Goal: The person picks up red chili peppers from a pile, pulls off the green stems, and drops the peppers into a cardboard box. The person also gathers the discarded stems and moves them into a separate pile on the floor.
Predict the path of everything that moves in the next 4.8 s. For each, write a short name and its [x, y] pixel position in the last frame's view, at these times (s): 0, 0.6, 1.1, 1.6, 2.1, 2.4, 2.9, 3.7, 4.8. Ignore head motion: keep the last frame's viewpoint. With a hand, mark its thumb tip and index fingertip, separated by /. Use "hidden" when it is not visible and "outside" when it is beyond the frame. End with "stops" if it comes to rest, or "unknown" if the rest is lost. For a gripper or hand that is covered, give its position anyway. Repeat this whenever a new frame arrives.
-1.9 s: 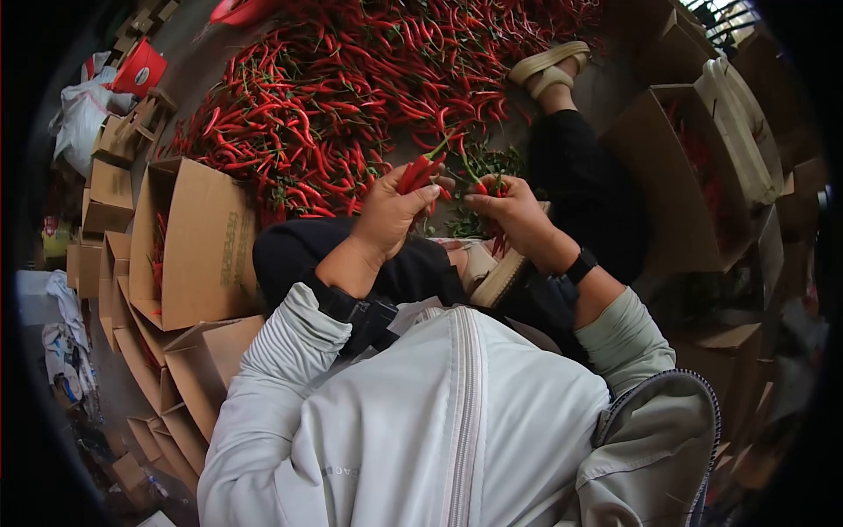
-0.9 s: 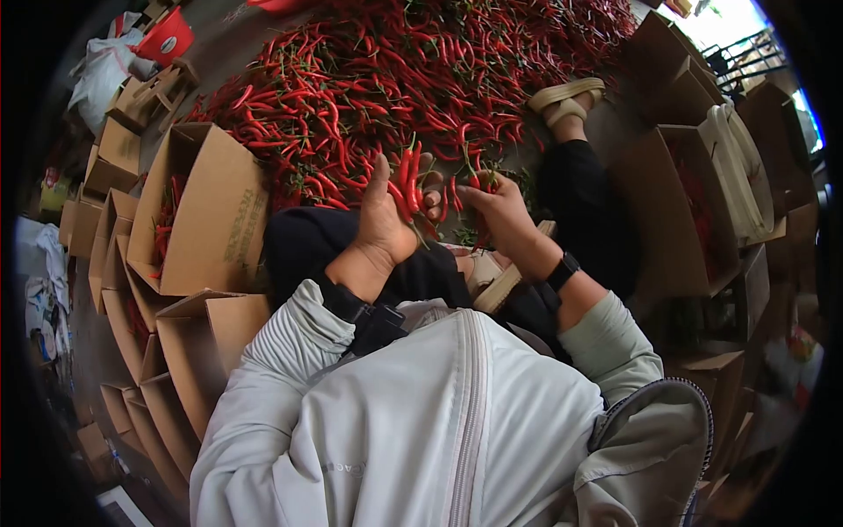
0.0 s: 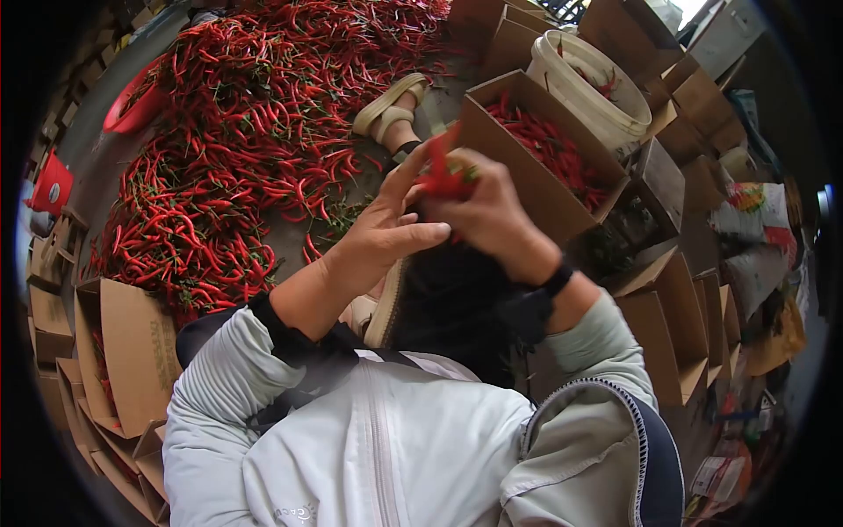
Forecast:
small red chili pepper: hidden hidden [297, 239] [310, 235] [314, 240] [353, 232] hidden hidden hidden
left hand: [434, 221]/[431, 156] [371, 233]/[374, 206] [292, 274]/[288, 268] [312, 270]/[304, 264] [303, 242]/[305, 234] [326, 234]/[325, 217] [281, 248]/[281, 236] [208, 179]/[204, 165] [278, 258]/[283, 228]
right hand: [431, 203]/[435, 173] [563, 123]/[559, 117] [301, 259]/[303, 254] [310, 239]/[315, 235] [314, 241]/[315, 240] [349, 208]/[345, 211] [562, 116]/[556, 107] [251, 153]/[249, 129] [327, 240]/[303, 224]

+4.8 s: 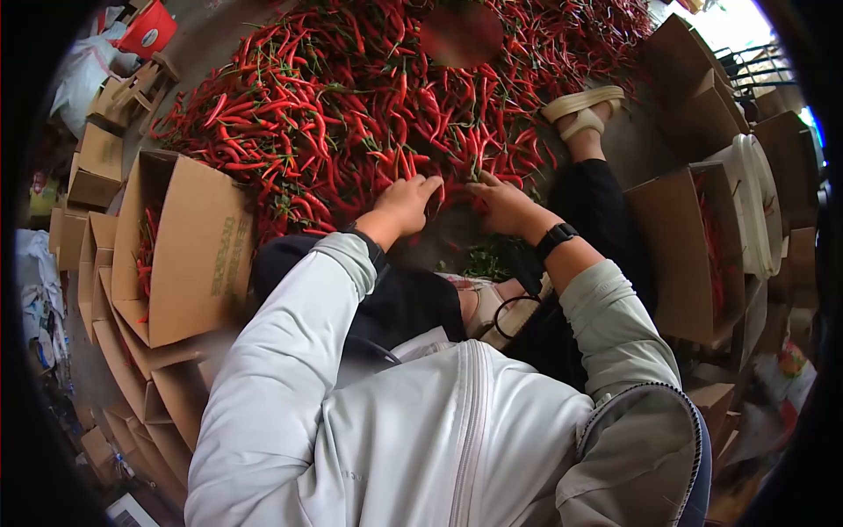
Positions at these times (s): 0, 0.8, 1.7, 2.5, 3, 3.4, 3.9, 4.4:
handful of red chili peppers: hidden hidden hidden hidden hidden hidden [432, 181] [476, 174]
left hand: [418, 210]/[438, 181] [426, 247]/[432, 229] [430, 199]/[436, 188] [431, 178]/[434, 171] [453, 215]/[447, 197] [444, 211]/[442, 198] [449, 180]/[448, 179] [480, 183]/[469, 175]

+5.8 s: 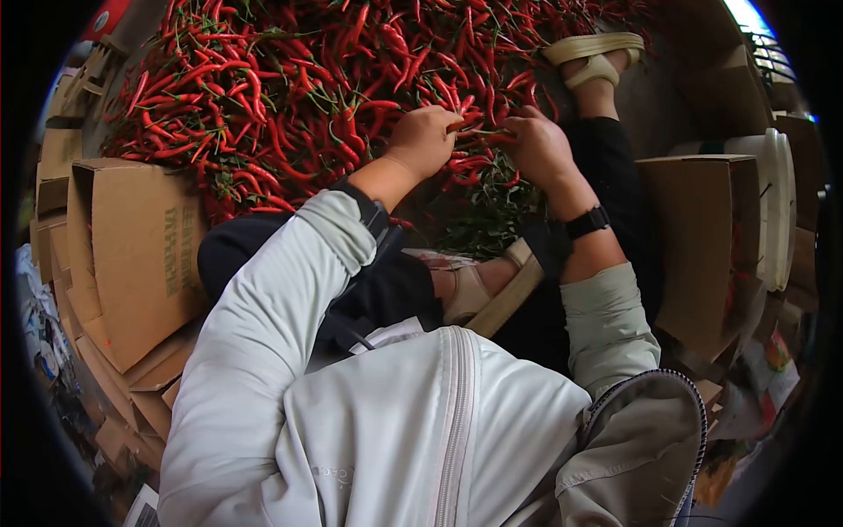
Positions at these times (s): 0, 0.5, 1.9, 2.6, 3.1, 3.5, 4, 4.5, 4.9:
handful of red chili peppers: [454, 128] hidden [357, 149] [412, 150] [418, 231] [446, 280] [472, 332] [470, 351] [488, 367]
handful of red chili peppers: [503, 136] [474, 156] [456, 192] [515, 183] [520, 242] [536, 297] [569, 358] [615, 371] [631, 376]
long red chili pepper: hidden hidden hidden hidden hidden [531, 206] [594, 274] [669, 296] [624, 325]
left hand: [453, 131]/[460, 121] [422, 148]/[424, 138] [382, 158]/[383, 155] [417, 159]/[413, 144] [420, 186]/[453, 193] [467, 257]/[495, 261] [525, 351]/[538, 318] [462, 319]/[490, 360] [467, 345]/[488, 392]
right hand: [502, 144]/[502, 132] [475, 166]/[479, 151] [465, 176]/[460, 167] [512, 194]/[520, 174] [514, 201]/[506, 192] [517, 270]/[517, 249] [560, 339]/[567, 315] [620, 351]/[622, 326] [609, 369]/[629, 351]

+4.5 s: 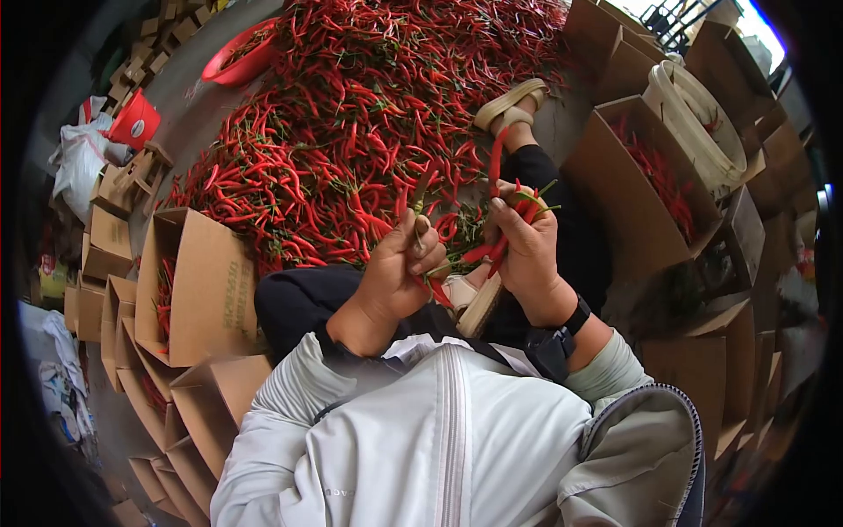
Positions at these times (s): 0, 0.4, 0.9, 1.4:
handful of red chili peppers: [414, 227] [418, 221] [418, 253] [452, 223]
handful of red chili peppers: [514, 224] [519, 216] [550, 236] [676, 140]
long red chili pepper: [497, 158] [467, 172] [492, 189] hidden
left hand: [404, 210]/[423, 226] [405, 213]/[422, 233] [439, 257]/[446, 257] [467, 247]/[461, 193]
right hand: [496, 201]/[493, 192] [490, 208]/[497, 195] [528, 215]/[534, 212] [691, 110]/[689, 113]

